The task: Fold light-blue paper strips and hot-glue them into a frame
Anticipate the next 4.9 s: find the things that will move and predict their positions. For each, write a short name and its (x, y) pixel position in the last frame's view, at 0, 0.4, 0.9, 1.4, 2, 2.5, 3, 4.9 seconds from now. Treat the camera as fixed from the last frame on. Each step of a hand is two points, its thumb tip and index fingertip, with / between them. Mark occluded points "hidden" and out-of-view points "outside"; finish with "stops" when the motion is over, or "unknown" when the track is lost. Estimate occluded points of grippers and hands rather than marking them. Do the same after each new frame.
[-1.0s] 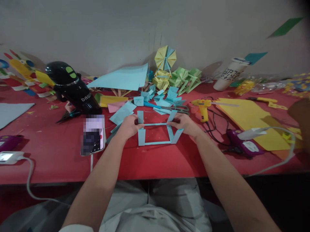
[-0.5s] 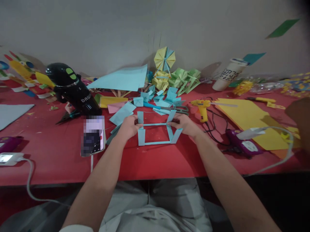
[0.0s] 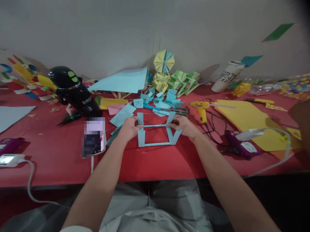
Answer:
light-blue paper frame with legs: (156, 133) (154, 132) (154, 132) (154, 132) (155, 132) (131, 93) (128, 82) (128, 82)
small folded light-blue paper piece: (139, 103) (139, 103) (139, 103) (137, 103) (168, 97) (176, 104) (167, 111) (152, 121)
left hand: (142, 127)/(142, 125) (141, 125)/(141, 124) (139, 124)/(142, 122) (134, 123)/(139, 120) (144, 119)/(143, 119) (120, 93)/(119, 94) (118, 92)/(117, 90) (152, 119)/(150, 116)
right hand: (166, 124)/(168, 125) (174, 122)/(168, 122) (170, 114)/(165, 112) (146, 105)/(140, 104) (168, 95)/(172, 94) (177, 102)/(179, 103) (168, 108)/(171, 108) (194, 112)/(196, 111)

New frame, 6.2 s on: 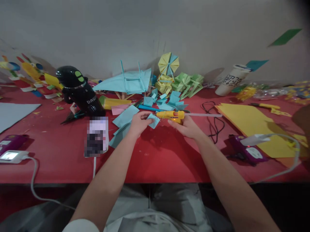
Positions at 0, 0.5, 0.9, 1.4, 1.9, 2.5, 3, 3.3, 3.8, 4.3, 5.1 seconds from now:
small folded light-blue paper piece: (153, 121) (153, 120) (153, 120) (150, 118) (147, 116) (144, 114) (146, 115) (147, 115) (149, 114) (154, 107) (152, 108)
small folded light-blue paper piece: (180, 105) (180, 105) (180, 105) (180, 105) (180, 105) (180, 105) (180, 105) (180, 105) (183, 104) (170, 107) (165, 103)
left hand: (154, 120)/(152, 114) (154, 119)/(154, 112) (154, 119)/(154, 112) (152, 117)/(150, 110) (149, 115)/(146, 109) (146, 113)/(142, 106) (148, 114)/(145, 108) (149, 114)/(146, 108) (149, 113)/(147, 109) (154, 106)/(151, 104) (154, 107)/(150, 105)
right hand: (168, 121)/(166, 119) (168, 121)/(167, 120) (168, 121)/(166, 120) (168, 121)/(167, 121) (168, 122)/(166, 121) (171, 131)/(170, 125) (189, 115)/(185, 114) (184, 108)/(182, 106) (182, 103)/(186, 101) (172, 106)/(175, 106) (169, 102)/(170, 101)

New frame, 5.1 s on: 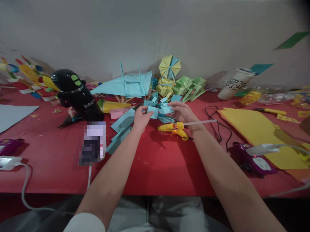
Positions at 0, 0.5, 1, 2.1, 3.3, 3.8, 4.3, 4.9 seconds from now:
small folded light-blue paper piece: (153, 112) (154, 112) (155, 111) (159, 113) stops
small folded light-blue paper piece: (165, 109) (164, 113) stops
left hand: (154, 112)/(150, 109) (156, 111)/(152, 109) (157, 112)/(153, 108) (160, 114)/(158, 109) (158, 114)/(159, 113) (159, 115)/(161, 114) (161, 115)/(162, 115) (160, 112)/(160, 112)
right hand: (170, 107)/(171, 106) (166, 109)/(167, 106) (164, 111)/(166, 110) (162, 110)/(167, 109) (162, 116)/(163, 112) (163, 115)/(164, 114) (162, 116)/(163, 116) (162, 112)/(163, 113)

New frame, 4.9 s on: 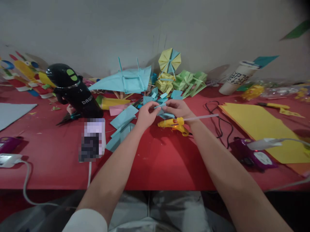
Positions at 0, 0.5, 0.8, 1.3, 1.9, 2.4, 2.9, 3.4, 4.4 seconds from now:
yellow hot glue gun: (175, 123) (175, 123) (175, 123) (175, 123) (175, 123) (185, 114) (181, 110) (176, 112) (175, 112)
small folded light-blue paper piece: (160, 108) (160, 107) (161, 107) (154, 109) (150, 113) (149, 111) (154, 114) (156, 116) (156, 116)
small folded light-blue paper piece: (162, 108) (162, 107) (162, 107) (155, 109) (151, 113) (150, 112) (155, 115) (157, 117) (157, 116)
left hand: (160, 108)/(160, 108) (160, 109)/(159, 108) (160, 109)/(159, 106) (151, 108)/(155, 103) (151, 115)/(150, 107) (151, 115)/(148, 106) (155, 118)/(152, 110) (158, 121)/(155, 111) (158, 122)/(155, 111)
right hand: (162, 108)/(163, 109) (163, 107)/(161, 107) (161, 107)/(160, 106) (174, 110)/(173, 110) (184, 132)/(176, 122) (180, 123)/(177, 117) (174, 117)/(173, 114) (170, 118)/(169, 116) (170, 119)/(169, 118)

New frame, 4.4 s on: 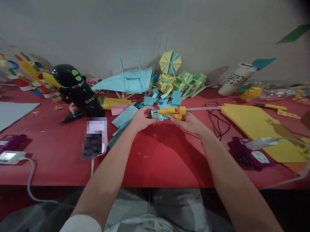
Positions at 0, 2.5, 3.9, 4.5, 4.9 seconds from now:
yellow hot glue gun: (175, 112) (190, 117) stops
small folded light-blue paper piece: (156, 115) (147, 110) (149, 112) stops
small folded light-blue paper piece: (157, 116) (148, 111) (150, 113) stops
small folded light-blue paper piece: (149, 101) (149, 101) (161, 109) (163, 108) (164, 108)
left hand: (158, 121)/(155, 111) (149, 115)/(144, 106) (151, 118)/(147, 109) stops
right hand: (171, 118)/(169, 117) (197, 129)/(206, 132) (164, 110)/(166, 108) (158, 109)/(162, 107) (160, 110)/(163, 104)

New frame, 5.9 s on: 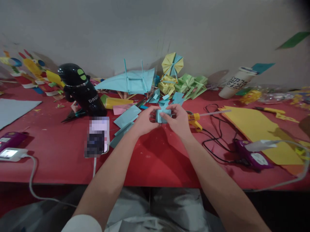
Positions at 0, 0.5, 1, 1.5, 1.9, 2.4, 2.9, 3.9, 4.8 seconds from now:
small folded light-blue paper piece: (163, 115) (162, 116) (157, 115) (158, 115) (159, 114) (160, 117) (160, 117) hidden hidden
left hand: (161, 125)/(162, 110) (157, 120)/(159, 108) (155, 118)/(155, 114) (156, 117)/(155, 115) (157, 113)/(154, 113) (158, 116)/(153, 115) (157, 115)/(156, 112) (160, 114)/(162, 111) (161, 115)/(161, 112)
right hand: (161, 113)/(167, 110) (159, 114)/(163, 110) (158, 117)/(160, 116) (159, 116)/(159, 109) (156, 119)/(156, 103) (156, 123)/(154, 105) (155, 122)/(154, 107) (159, 110)/(163, 103) (160, 111)/(162, 103)

